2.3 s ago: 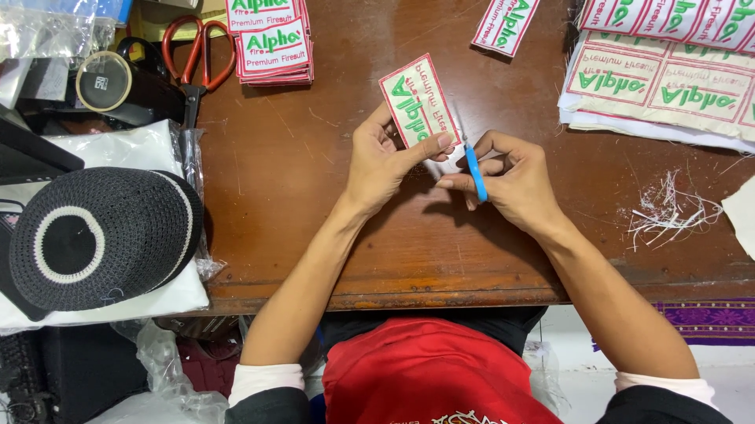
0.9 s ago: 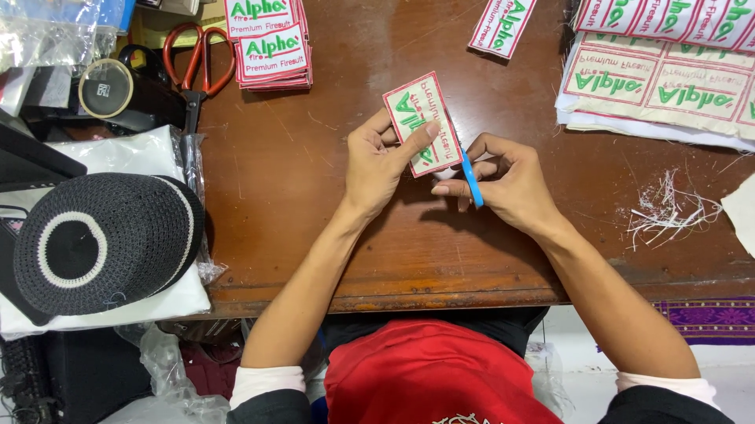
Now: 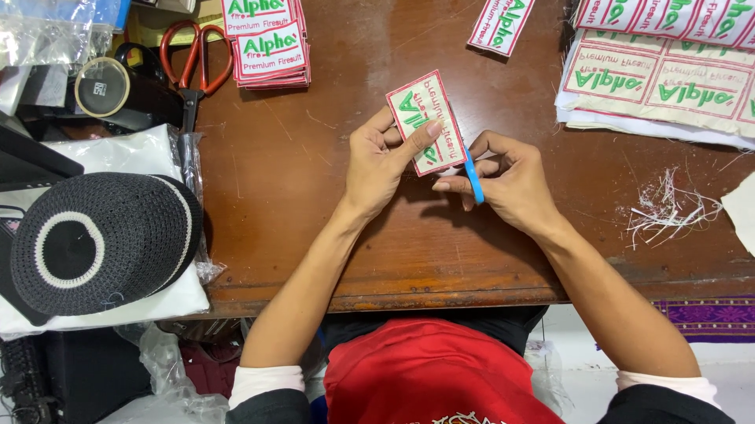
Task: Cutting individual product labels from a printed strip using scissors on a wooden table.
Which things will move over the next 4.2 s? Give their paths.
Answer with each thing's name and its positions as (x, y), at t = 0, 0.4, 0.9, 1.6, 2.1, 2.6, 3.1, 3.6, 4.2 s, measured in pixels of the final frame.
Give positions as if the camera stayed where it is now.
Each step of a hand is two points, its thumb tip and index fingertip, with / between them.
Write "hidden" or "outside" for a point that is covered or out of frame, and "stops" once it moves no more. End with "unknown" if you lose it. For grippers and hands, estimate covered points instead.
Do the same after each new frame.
single Alpha label with red border: (426, 122) (424, 120) (417, 119) (459, 137) (467, 125) (465, 126) (473, 119) (471, 122) (452, 157)
small blue-handled scissors: (468, 157) (469, 153) (506, 124) (515, 119) (528, 110) (528, 110) (539, 108) (536, 110) (515, 118)
left hand: (445, 125)/(431, 110) (443, 122)/(429, 107) (426, 129)/(417, 102) (463, 151)/(467, 134) (421, 129)/(402, 136) (411, 123)/(427, 106) (428, 130)/(438, 117) (396, 108)/(413, 95) (451, 145)/(442, 119)
right hand: (438, 186)/(461, 170) (437, 187)/(461, 166) (467, 142)/(489, 132) (476, 139)/(506, 127) (485, 130)/(514, 122) (485, 132)/(514, 121) (493, 125)/(522, 116) (490, 126)/(519, 117) (473, 141)/(505, 124)

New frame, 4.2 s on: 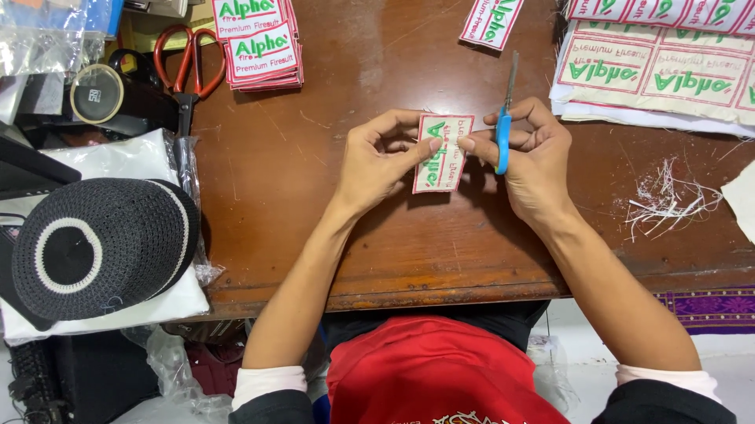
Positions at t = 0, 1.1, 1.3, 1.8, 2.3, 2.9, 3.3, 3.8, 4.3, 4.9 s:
single Alpha label with red border: (444, 153) (433, 165) (439, 156) (396, 147) (402, 157) (406, 158) (397, 146) (424, 152) (425, 160) (413, 158)
small blue-handled scissors: (506, 113) (486, 131) (502, 120) (455, 158) (452, 162) (452, 158) (464, 148) (504, 116) (525, 111) (470, 141)
left hand: (442, 141)/(433, 116) (368, 88)/(391, 101) (436, 148)/(423, 121) (409, 119)/(407, 107) (420, 124)/(418, 119) (425, 125)/(423, 121) (410, 114)/(407, 111) (434, 129)/(429, 117) (441, 148)/(431, 140) (425, 133)/(421, 115)
right hand: (464, 137)/(496, 119) (452, 148)/(482, 124) (462, 144)/(494, 124) (429, 202)/(445, 171) (427, 204)/(441, 175) (426, 193)/(442, 175) (434, 183)/(450, 164) (461, 143)/(502, 120) (474, 125)/(515, 103) (434, 177)/(459, 147)

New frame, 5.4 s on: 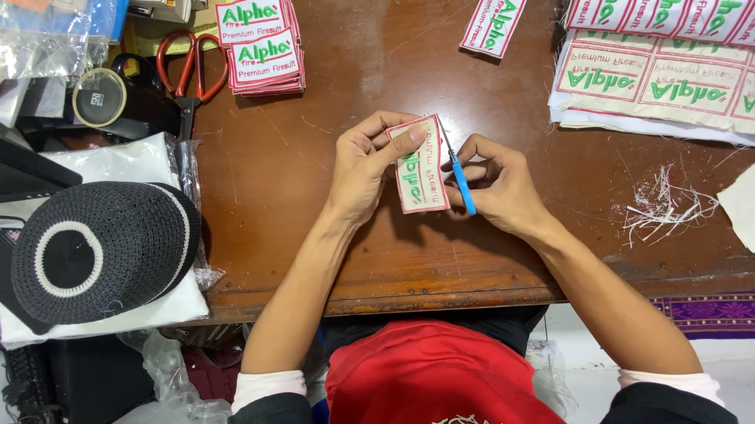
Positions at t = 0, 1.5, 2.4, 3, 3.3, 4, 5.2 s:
single Alpha label with red border: (418, 164) (408, 138) (430, 149) (425, 149) (423, 150) (402, 132) (402, 126)
small blue-handled scissors: (455, 164) (484, 138) (498, 128) (492, 132) (504, 122) (481, 140) (448, 166)
left hand: (423, 130)/(419, 120) (404, 115)/(399, 103) (446, 153)/(440, 138) (440, 154)/(433, 133) (438, 153)/(431, 132) (424, 133)/(409, 113) (419, 128)/(400, 105)
right hand: (427, 197)/(448, 174) (448, 163)/(477, 140) (458, 149)/(493, 129) (452, 155)/(485, 130) (458, 147)/(493, 128) (447, 167)/(473, 146) (423, 204)/(436, 185)

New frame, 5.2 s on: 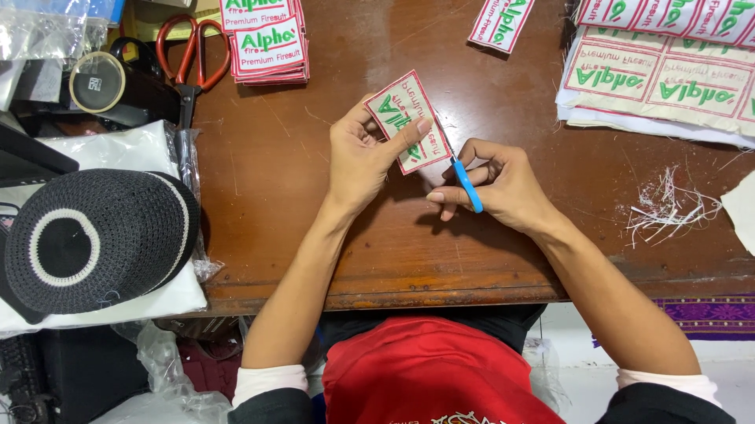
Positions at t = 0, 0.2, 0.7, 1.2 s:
single Alpha label with red border: (409, 121) (409, 123) (397, 113) (399, 113)
small blue-handled scissors: (455, 163) (455, 161) (464, 158) (501, 128)
left hand: (428, 123)/(409, 99) (428, 124)/(409, 100) (416, 115)/(399, 92) (410, 115)/(397, 99)
right hand: (429, 201)/(442, 182) (430, 198)/(445, 181) (438, 193)/(452, 176) (456, 156)/(491, 146)

